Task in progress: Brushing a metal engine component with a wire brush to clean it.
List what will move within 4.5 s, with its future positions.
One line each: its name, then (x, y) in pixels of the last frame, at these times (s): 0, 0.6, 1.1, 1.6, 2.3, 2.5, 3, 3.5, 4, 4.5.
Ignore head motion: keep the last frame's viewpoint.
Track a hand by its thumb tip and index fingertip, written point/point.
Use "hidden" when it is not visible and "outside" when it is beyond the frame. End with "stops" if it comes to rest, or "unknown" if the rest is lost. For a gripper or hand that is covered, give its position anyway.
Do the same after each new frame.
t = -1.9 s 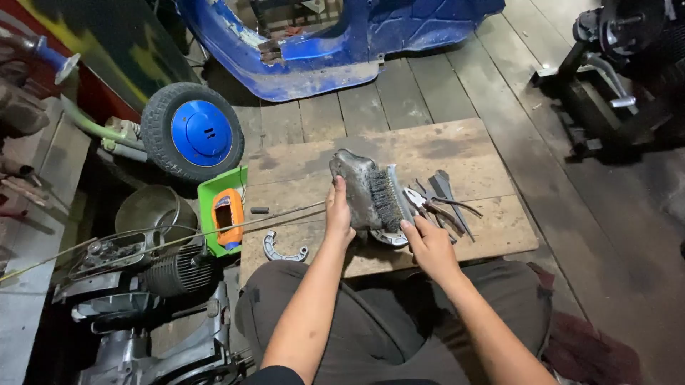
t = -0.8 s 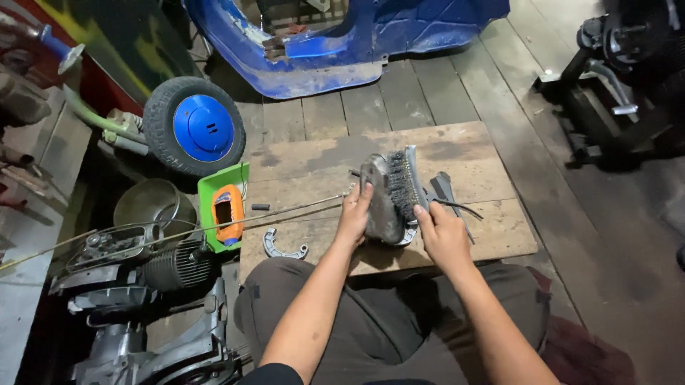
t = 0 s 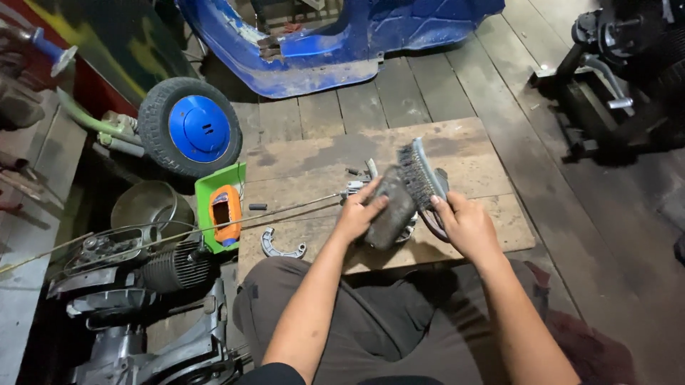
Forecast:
grey metal engine cover: (392, 209) (381, 202) (387, 212) (355, 184) (353, 189) (367, 194) (358, 186) (359, 186) (364, 191) (365, 191)
wire brush with red handle: (424, 181) (417, 182) (416, 182) (386, 208) (372, 195) (398, 179) (383, 192) (372, 200) (397, 187) (419, 181)
left hand: (390, 200)/(382, 178) (378, 192)/(371, 174) (385, 205)/(378, 181) (341, 172)/(342, 171) (340, 178)/(351, 176) (347, 179)/(361, 186) (337, 180)/(352, 178) stops
right hand: (436, 202)/(444, 216) (431, 205)/(442, 219) (430, 203)/(443, 219) (401, 229)/(414, 241) (383, 214)/(393, 226) (400, 200)/(409, 216) (388, 215)/(399, 229) (384, 218)/(398, 230) (400, 206)/(407, 221) (420, 203)/(422, 218)

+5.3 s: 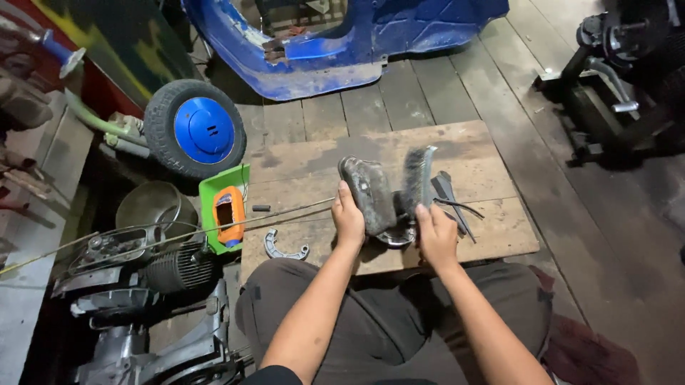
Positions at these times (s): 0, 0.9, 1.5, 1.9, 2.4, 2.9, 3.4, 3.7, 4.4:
wire brush with red handle: (420, 186) (419, 192) (403, 194) (391, 200) (408, 193) (416, 188) (397, 201) (385, 206) (382, 208)
left hand: (344, 187)/(359, 187) (347, 185)/(364, 190) (351, 185)/(367, 185) (350, 186)/(369, 192) (351, 183)/(371, 197) (345, 185)/(366, 193) stops
right hand: (421, 209)/(425, 225) (420, 215)/(423, 235) (410, 215)/(411, 231) (400, 222)/(406, 240) (412, 214)/(414, 230) (417, 211)/(420, 231) (405, 221)/(412, 241) (397, 225)/(403, 246) (394, 225)/(408, 243)

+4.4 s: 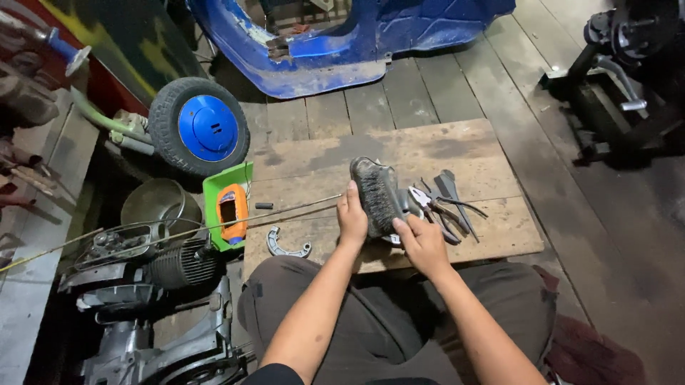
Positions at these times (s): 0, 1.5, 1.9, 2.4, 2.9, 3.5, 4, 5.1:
grey metal engine cover: (375, 190) (372, 192) (367, 190) (389, 194) (395, 197) (390, 196) (383, 190) (372, 193)
wire brush with red handle: (384, 205) (397, 200) (392, 197) (430, 181) (435, 177) (427, 187) (425, 194) (402, 195)
left hand: (352, 182)/(369, 186) (357, 183)/(369, 183) (353, 184)/(366, 190) (374, 193)/(379, 211) (395, 208)/(391, 210) (388, 194)/(385, 206) (397, 195)/(390, 201) (381, 183)/(353, 168)
right hand: (396, 222)/(410, 241) (407, 220)/(411, 240) (403, 216)/(411, 237) (417, 210)/(423, 223) (418, 205)/(418, 214) (385, 227)/(410, 217) (391, 227)/(411, 221) (405, 215)/(402, 241)

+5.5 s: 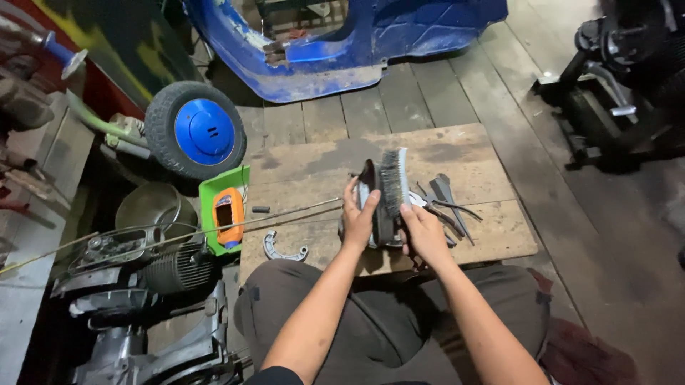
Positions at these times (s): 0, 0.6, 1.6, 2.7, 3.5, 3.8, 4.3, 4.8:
grey metal engine cover: (371, 199) (359, 194) (370, 206) (358, 194) (372, 202) (365, 201) (364, 200) (350, 193)
wire brush with red handle: (398, 187) (385, 208) (391, 205) (380, 204) (404, 190) (396, 191) (407, 187) (402, 202)
left hand: (381, 190)/(359, 176) (354, 186)/(341, 179) (370, 195)/(356, 185) (351, 187)/(338, 184) (362, 192)/(380, 192) (350, 194)/(374, 191) (347, 193)/(372, 185) (327, 181)/(357, 174)
right hand: (403, 206)/(399, 225) (394, 230)/(397, 253) (400, 225)/(403, 247) (393, 223)/(400, 242) (411, 212)/(408, 234) (404, 213)/(405, 236) (410, 209)/(403, 233) (408, 223)/(404, 242)

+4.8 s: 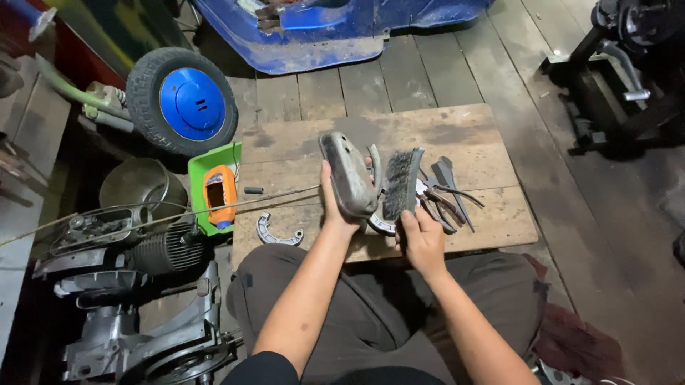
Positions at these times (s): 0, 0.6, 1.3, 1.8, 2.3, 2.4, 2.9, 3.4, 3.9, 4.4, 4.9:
grey metal engine cover: (349, 175) (357, 175) (387, 195) (399, 184) (371, 176) (369, 175) (388, 185) (393, 196) (324, 169) (319, 163) (318, 114)
wire brush with red handle: (405, 187) (394, 198) (425, 182) (450, 164) (414, 169) (395, 184) (426, 143) (407, 156) (446, 181) (432, 182) (431, 183)
left hand: (325, 162)/(357, 156) (341, 158)/(368, 163) (379, 187)/(399, 187) (373, 175)/(374, 154) (358, 162)/(376, 164) (356, 159)/(377, 160) (377, 168)/(382, 160) (387, 176)/(382, 164) (327, 165)/(303, 154) (328, 169)/(307, 155) (317, 134)/(297, 106)
right hand: (410, 209)/(404, 228) (402, 216)/(407, 234) (404, 214)/(412, 207) (416, 198)/(428, 192) (421, 197)/(414, 208) (407, 213)/(403, 222) (431, 173)/(422, 188) (418, 186)/(415, 201) (444, 202)/(436, 209) (431, 200)/(423, 209) (428, 202)/(420, 215)

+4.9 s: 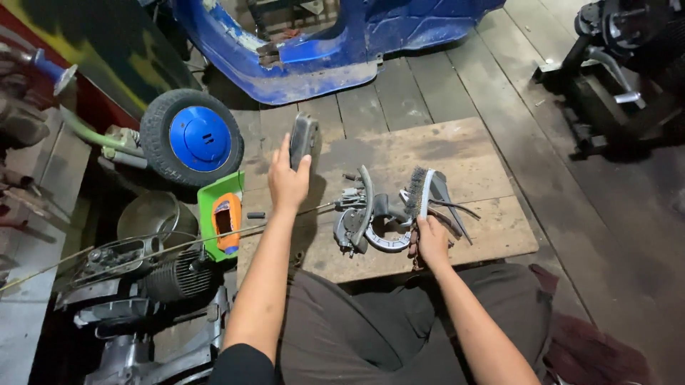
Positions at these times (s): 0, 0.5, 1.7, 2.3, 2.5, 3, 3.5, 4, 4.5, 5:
grey metal engine cover: (305, 141) (310, 180) (304, 186) stops
wire brush with red handle: (422, 198) (420, 198) (425, 204) (424, 206) (423, 206) (421, 208) (421, 207) (382, 198) (391, 188) (405, 183)
small round metal engine housing: (348, 228) (348, 228) (348, 228) (348, 228) (349, 235) (346, 229) (330, 179) (364, 214) (374, 219) (379, 214)
left hand: (306, 159)/(286, 135) (298, 176)/(292, 174) (363, 214)/(350, 186) (355, 214)/(333, 218) (361, 224)/(340, 218) (348, 214)/(343, 211) (314, 163)/(343, 167) (355, 183)/(371, 185) (363, 181)/(376, 184) (365, 186)/(375, 189)
right hand: (420, 217)/(413, 230) (420, 216)/(413, 229) (418, 227)/(425, 221) (415, 228)/(422, 223) (411, 230)/(418, 224) (412, 231)/(418, 228) (413, 230)/(416, 229) (393, 224)/(388, 222) (397, 211)/(399, 229) (407, 206)/(403, 220)

